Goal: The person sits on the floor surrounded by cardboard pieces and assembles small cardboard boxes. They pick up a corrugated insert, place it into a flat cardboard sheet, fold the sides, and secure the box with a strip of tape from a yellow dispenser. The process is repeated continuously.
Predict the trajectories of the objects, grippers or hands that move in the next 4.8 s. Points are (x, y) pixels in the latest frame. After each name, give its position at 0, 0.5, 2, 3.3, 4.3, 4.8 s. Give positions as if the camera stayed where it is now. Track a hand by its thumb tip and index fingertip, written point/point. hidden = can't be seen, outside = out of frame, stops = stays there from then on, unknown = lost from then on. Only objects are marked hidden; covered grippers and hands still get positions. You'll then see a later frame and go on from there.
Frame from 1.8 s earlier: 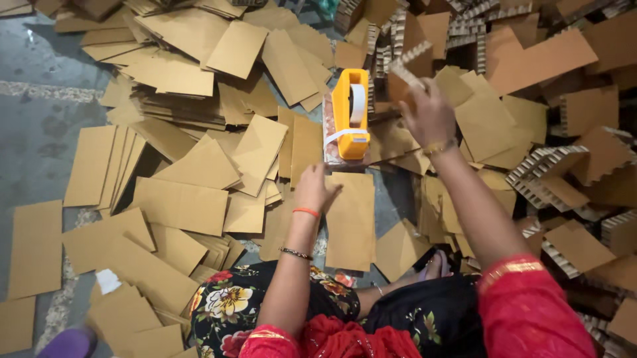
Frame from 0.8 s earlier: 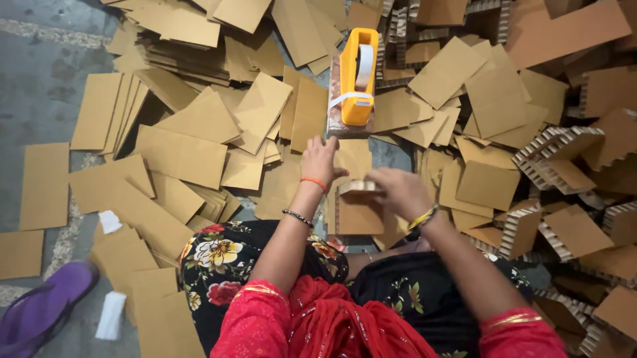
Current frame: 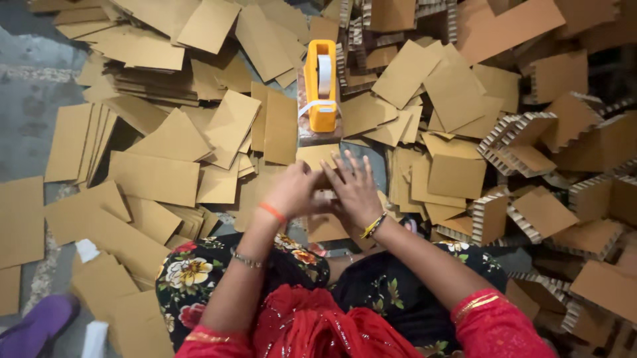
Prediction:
L-shaped honeycomb cardboard insert: (324, 211) (333, 201) (327, 182) (330, 152) (332, 154) (350, 183)
long tan cardboard sheet: (317, 157) (324, 161) (325, 171) hidden hidden (348, 171)
creased tan cardboard sheet: (455, 167) (466, 168) (326, 205) (324, 179) (324, 185) (337, 207)
left hand: (326, 201)/(318, 175) (318, 198)/(318, 179) (307, 201)/(316, 175) (315, 164)/(317, 146) (313, 164)/(322, 146) (334, 184)/(347, 175)
right hand: (327, 203)/(323, 160) (416, 161)/(419, 129) (325, 202)/(329, 180) (332, 98)/(338, 101) (332, 119)/(335, 128) (354, 162)/(352, 153)

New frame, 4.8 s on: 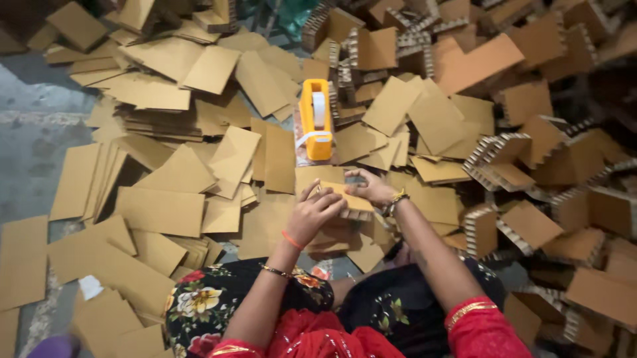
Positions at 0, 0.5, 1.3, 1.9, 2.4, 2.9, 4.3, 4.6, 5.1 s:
L-shaped honeycomb cardboard insert: (346, 209) (315, 169) (321, 174) (327, 172) (327, 173) (343, 201) (331, 182) stops
long tan cardboard sheet: (343, 197) (312, 167) hidden hidden hidden (349, 188) hidden hidden hidden
creased tan cardboard sheet: (336, 232) (331, 221) (321, 202) (328, 201) (329, 200) (338, 227) (330, 220) stops
left hand: (332, 210)/(343, 201) (308, 181)/(286, 176) (314, 189)/(312, 166) (321, 188)/(318, 164) (312, 185)/(321, 166) (336, 203)/(348, 194) (319, 188)/(320, 171) stops
right hand: (348, 189)/(346, 180) (325, 193)/(342, 163) (333, 132)/(331, 132) (335, 184)/(345, 186) (330, 150)/(332, 155) (356, 181)/(352, 172) (332, 191)/(334, 195) (337, 198)/(350, 188) (326, 154)/(330, 162)

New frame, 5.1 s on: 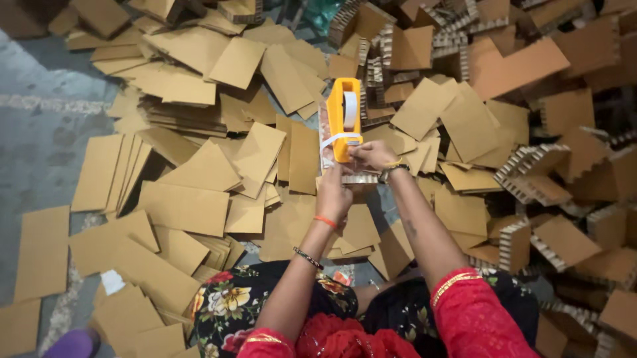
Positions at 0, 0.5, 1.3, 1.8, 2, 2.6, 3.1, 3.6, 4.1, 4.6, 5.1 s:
L-shaped honeycomb cardboard insert: (358, 180) (398, 211) (193, 131) (23, 66) stops
L-shaped honeycomb cardboard insert: hidden hidden hidden (380, 71) (395, 92) (356, 218) (351, 218) (346, 222) (346, 210) (349, 198) (349, 193)
creased tan cardboard sheet: (358, 219) (393, 235) hidden hidden hidden hidden hidden hidden hidden hidden hidden
long tan cardboard sheet: hidden (341, 196) (349, 204) (350, 205) (350, 206) (342, 179) (343, 180) (344, 184) (343, 176) (353, 171) (352, 171)
creased tan cardboard sheet: (458, 213) (458, 213) (458, 213) (458, 213) (458, 213) (458, 213) (458, 213) (458, 213) (458, 213) (458, 198) (352, 199)
left hand: (343, 186)/(347, 170) (387, 214)/(396, 199) (331, 185)/(315, 167) (329, 186)/(317, 172) (332, 188)/(318, 171) (326, 190)/(313, 175) (326, 189)/(317, 169) (333, 185)/(322, 171) (342, 211)/(333, 194) (334, 197)/(332, 177) (338, 187)/(332, 173)
right hand: (351, 150)/(354, 157) (397, 186)/(389, 182) (359, 101)/(360, 94) (374, 94)/(380, 72) (399, 111)/(421, 101) (367, 214)/(374, 186) (362, 215)/(363, 194) (361, 219)/(359, 200) (350, 210)/(347, 172) (442, 195)/(435, 179) (375, 225)/(374, 224)

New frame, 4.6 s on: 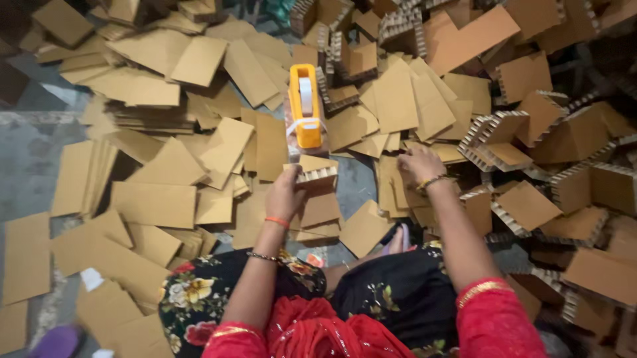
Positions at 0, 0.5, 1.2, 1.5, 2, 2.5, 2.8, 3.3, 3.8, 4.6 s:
L-shaped honeycomb cardboard insert: (317, 191) (318, 186) (318, 181) (316, 176) (313, 164) (319, 162) (321, 166) (325, 165) (337, 185) (311, 168)
long tan cardboard sheet: (317, 164) (317, 165) (317, 165) (316, 162) hidden hidden hidden hidden (333, 168) hidden
creased tan cardboard sheet: (423, 184) (311, 189) (320, 206) (314, 202) (307, 192) (304, 192) (312, 197) (310, 195) (309, 196) (306, 198)
left hand: (304, 191)/(299, 172) (305, 181)/(299, 168) (305, 205)/(304, 177) (312, 192)/(306, 171) (305, 178)/(307, 159) (309, 173)/(307, 156) (311, 180)/(312, 155) (303, 177)/(313, 159) (320, 184)/(325, 174) (313, 178)/(307, 162)
right hand: (410, 183)/(403, 168) (341, 215)/(339, 214) (324, 195)/(320, 183) (316, 193)/(315, 176) (320, 123)/(325, 124) (328, 172)/(333, 185) (320, 178)/(338, 158) (327, 150)/(328, 151) (361, 154)/(353, 156) (320, 174)/(317, 163)

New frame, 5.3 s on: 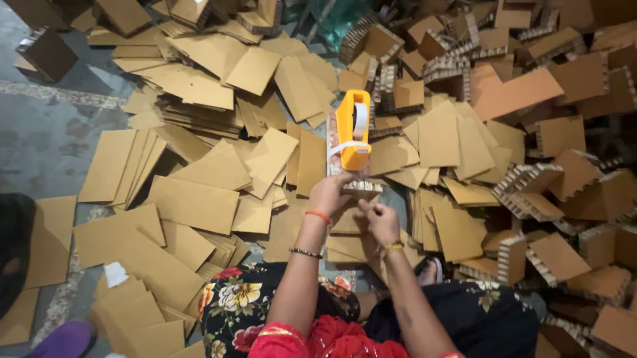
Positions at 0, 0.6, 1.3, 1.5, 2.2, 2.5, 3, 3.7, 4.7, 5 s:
L-shaped honeycomb cardboard insert: (361, 187) (364, 186) (378, 228) (359, 198) (358, 187) (358, 184) (358, 185) (363, 181) hidden hidden
long tan cardboard sheet: hidden hidden (382, 212) (360, 183) hidden hidden hidden hidden hidden hidden
creased tan cardboard sheet: (350, 217) (355, 216) (375, 252) (370, 246) (352, 224) (351, 226) (351, 227) (355, 224) hidden hidden
left hand: (356, 199)/(356, 181) (344, 195)/(354, 178) (374, 227)/(387, 221) (358, 205)/(370, 191) (339, 190)/(352, 180) (341, 191)/(354, 175) (349, 189)/(351, 177) (350, 187)/(354, 175) (355, 197)/(354, 196) (366, 230)/(377, 208)
right hand: (362, 198)/(362, 207) (358, 159)/(359, 167) (382, 186)/(377, 187) (380, 199)/(374, 185) (359, 147)/(362, 146) (369, 175)/(368, 179) (360, 191)/(360, 182) (357, 161)/(361, 165) (386, 69)/(383, 72) (370, 134)/(365, 116)

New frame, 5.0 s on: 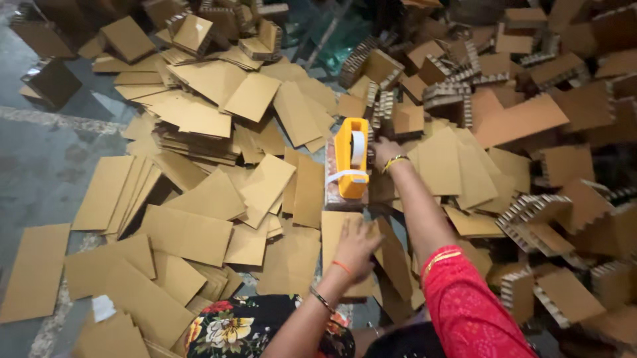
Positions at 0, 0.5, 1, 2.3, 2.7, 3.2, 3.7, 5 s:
L-shaped honeycomb cardboard insert: (378, 149) (415, 154) (346, 257) (345, 252) (343, 254) (344, 245) (346, 236) (358, 220)
long tan cardboard sheet: (343, 251) (343, 251) (342, 219) (342, 221) (332, 220) hidden hidden hidden
creased tan cardboard sheet: (394, 254) (397, 236) (412, 196) (381, 197) (380, 223) (359, 256) (354, 264) (350, 251)
left hand: (370, 260)/(381, 238) (369, 234)/(380, 232) (319, 224)/(329, 219) (333, 244)/(337, 228) (333, 240)/(334, 224) (330, 241)/(333, 225) (330, 258)/(339, 231) (335, 230)/(348, 213)
right hand: (374, 161)/(369, 143) (420, 163)/(438, 156) (361, 296)/(355, 269) (386, 225)/(393, 194) (392, 218)/(390, 214) (365, 253)/(359, 245) (345, 253)/(367, 220) (355, 230)/(363, 245)

